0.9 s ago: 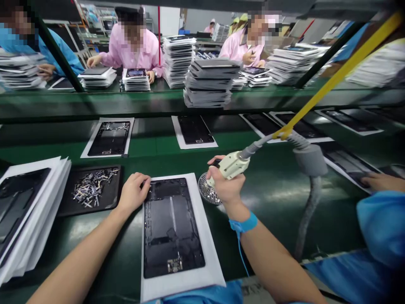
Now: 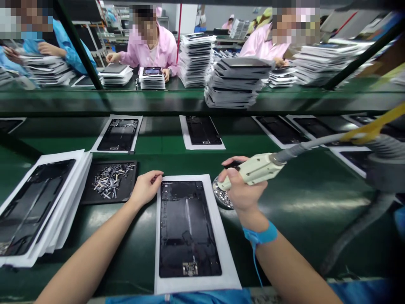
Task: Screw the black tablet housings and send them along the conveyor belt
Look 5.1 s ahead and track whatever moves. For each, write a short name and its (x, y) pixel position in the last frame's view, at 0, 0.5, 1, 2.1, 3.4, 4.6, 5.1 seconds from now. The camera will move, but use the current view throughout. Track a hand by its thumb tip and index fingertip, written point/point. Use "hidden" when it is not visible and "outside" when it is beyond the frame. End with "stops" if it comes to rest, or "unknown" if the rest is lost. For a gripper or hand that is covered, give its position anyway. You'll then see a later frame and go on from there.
pale green electric screwdriver: (256, 170) (167, 164) (166, 164) (256, 167) (206, 206) (259, 185) (244, 179)
black tablet housing on white sheet: (187, 227) (187, 227) (187, 227) (185, 194) (177, 195) (128, 119) (113, 128)
black tablet housing on white sheet: (119, 134) (119, 134) (119, 134) (119, 134) (119, 134) (119, 134) (73, 135)
left hand: (160, 177)/(163, 177) (161, 179)/(163, 183) (160, 177)/(162, 182) (175, 158)/(175, 160) (177, 159)/(177, 162) (103, 122)/(104, 128) (89, 150)/(83, 147)
right hand: (224, 167)/(227, 163) (154, 168)/(159, 160) (153, 170)/(158, 161) (229, 166)/(235, 161) (185, 214)/(187, 198) (226, 185)/(228, 177) (222, 183)/(223, 176)

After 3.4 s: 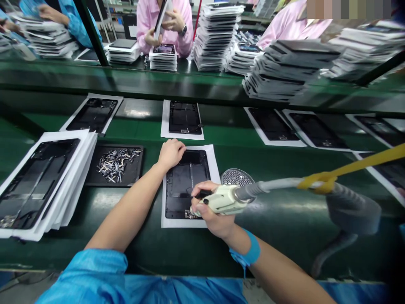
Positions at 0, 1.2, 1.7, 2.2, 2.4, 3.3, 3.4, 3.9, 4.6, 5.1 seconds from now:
pale green electric screwdriver: (225, 200) (294, 182) (270, 174) (301, 159) (301, 159) (301, 159) (301, 159) (301, 159) (290, 149) (300, 151)
black tablet housing on white sheet: (187, 184) (138, 96) (121, 104) stops
black tablet housing on white sheet: (94, 114) (94, 114) (76, 108) (95, 87) (162, 122) (200, 222) stops
left hand: (185, 147)/(184, 151) (108, 101)/(108, 107) (93, 130)/(86, 127) (94, 96)/(91, 100) (158, 158)/(159, 158) (129, 161)/(130, 164) (130, 160)/(132, 162) (149, 176)/(145, 170) (160, 173)/(162, 174) (170, 174)/(173, 175)
right hand: (195, 205)/(198, 189) (243, 179)/(246, 171) (237, 176)/(239, 169) unknown

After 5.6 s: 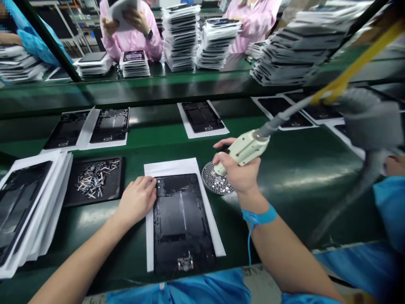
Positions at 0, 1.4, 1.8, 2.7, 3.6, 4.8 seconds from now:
pale green electric screwdriver: (245, 150) (178, 158) (160, 159) (237, 156) (211, 190) (249, 184)
black tablet housing on white sheet: (182, 223) (182, 223) (182, 223) (176, 204) (165, 184) (133, 145)
left hand: (153, 187)/(157, 182) (152, 181)/(157, 178) (154, 182)/(159, 183) (168, 163)/(165, 162) (164, 156)/(164, 151) (112, 142)/(113, 145)
right hand: (218, 151)/(222, 144) (165, 161)/(172, 150) (142, 164)/(146, 155) (212, 155)/(218, 149) (189, 189)/(192, 176) (216, 185)/(213, 174)

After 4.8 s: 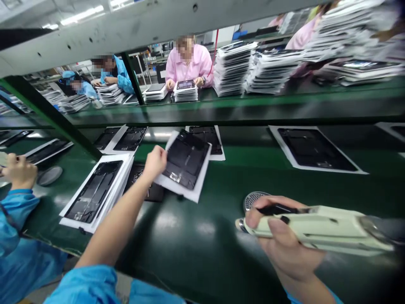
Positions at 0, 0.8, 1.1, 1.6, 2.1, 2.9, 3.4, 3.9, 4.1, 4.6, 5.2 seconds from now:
pale green electric screwdriver: (316, 228) (290, 216) (289, 197) (289, 178) (289, 178) (289, 178) (289, 178) (289, 178) (265, 180) (299, 192) (291, 192)
black tablet housing on white sheet: (185, 159) (148, 140) stops
black tablet housing on white sheet: (132, 139) (127, 136) (133, 133) (212, 216) (213, 246) (218, 249) stops
left hand: (164, 152)/(164, 155) (133, 150)/(130, 148) (133, 136)/(129, 138) (235, 279)/(235, 278) (152, 196)/(153, 199) (157, 176)/(157, 177) (189, 194)/(192, 195) (190, 204)/(195, 195) (192, 195)/(197, 193) (195, 192)/(197, 193) (195, 191)/(196, 193)
right hand: (271, 215)/(268, 203) (253, 198)/(255, 190) (288, 212)/(355, 204) (219, 227)/(216, 224) (242, 244)/(245, 240) (246, 249)/(248, 266) (247, 246)/(246, 258) (259, 224)/(260, 233) (245, 183)/(248, 170) (265, 185)/(271, 181) (261, 186)/(268, 182)

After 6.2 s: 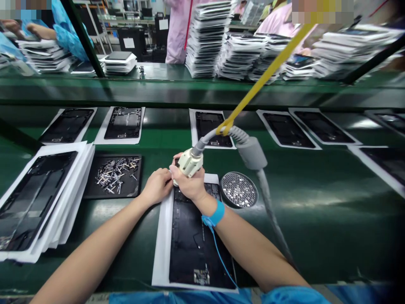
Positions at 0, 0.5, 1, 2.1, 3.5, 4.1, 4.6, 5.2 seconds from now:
pale green electric screwdriver: (189, 164) (263, 170) (262, 167) (240, 223) (258, 203) (246, 196) (252, 180) (255, 173)
black tablet housing on white sheet: (199, 235) (201, 231) (203, 223) (124, 119) stops
black tablet housing on white sheet: (123, 122) (123, 122) (123, 122) (123, 122) (123, 122) (81, 113) (145, 160) (190, 228)
left hand: (173, 179)/(175, 182) (188, 178)/(185, 174) (188, 174)/(185, 176) (168, 188)/(164, 190) (107, 126)/(103, 128) (91, 142)/(91, 141) (152, 200)/(162, 201) (158, 209)/(159, 213)
right hand: (168, 167)/(173, 160) (242, 165)/(248, 159) (239, 164)/(245, 159) (206, 232)/(203, 212) (233, 201)/(230, 191) (225, 191)/(224, 185) (238, 179)/(240, 173) (241, 174)/(242, 171)

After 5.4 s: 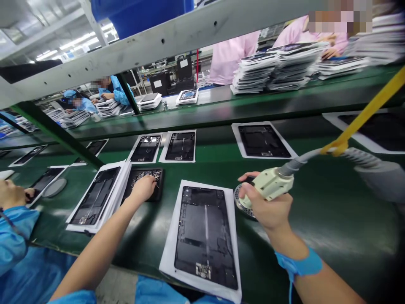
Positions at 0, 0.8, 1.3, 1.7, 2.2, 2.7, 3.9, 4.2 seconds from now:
pale green electric screwdriver: (270, 185) (274, 186) (279, 185) (275, 186) (274, 187) (266, 181) (266, 177) (275, 182)
left hand: (155, 182)/(156, 185) (184, 188)/(187, 190) (186, 191)/(188, 191) (184, 191)/(190, 190) (185, 194)/(190, 191) (187, 192)/(193, 189) (188, 198)/(183, 203) (186, 197)/(183, 205)
right hand: (244, 183)/(247, 179) (245, 183)/(250, 178) (248, 181)/(253, 176) (245, 182)/(251, 176) (245, 182)/(252, 177) (235, 177)/(239, 172) (236, 172)/(242, 169) (246, 178)/(252, 174)

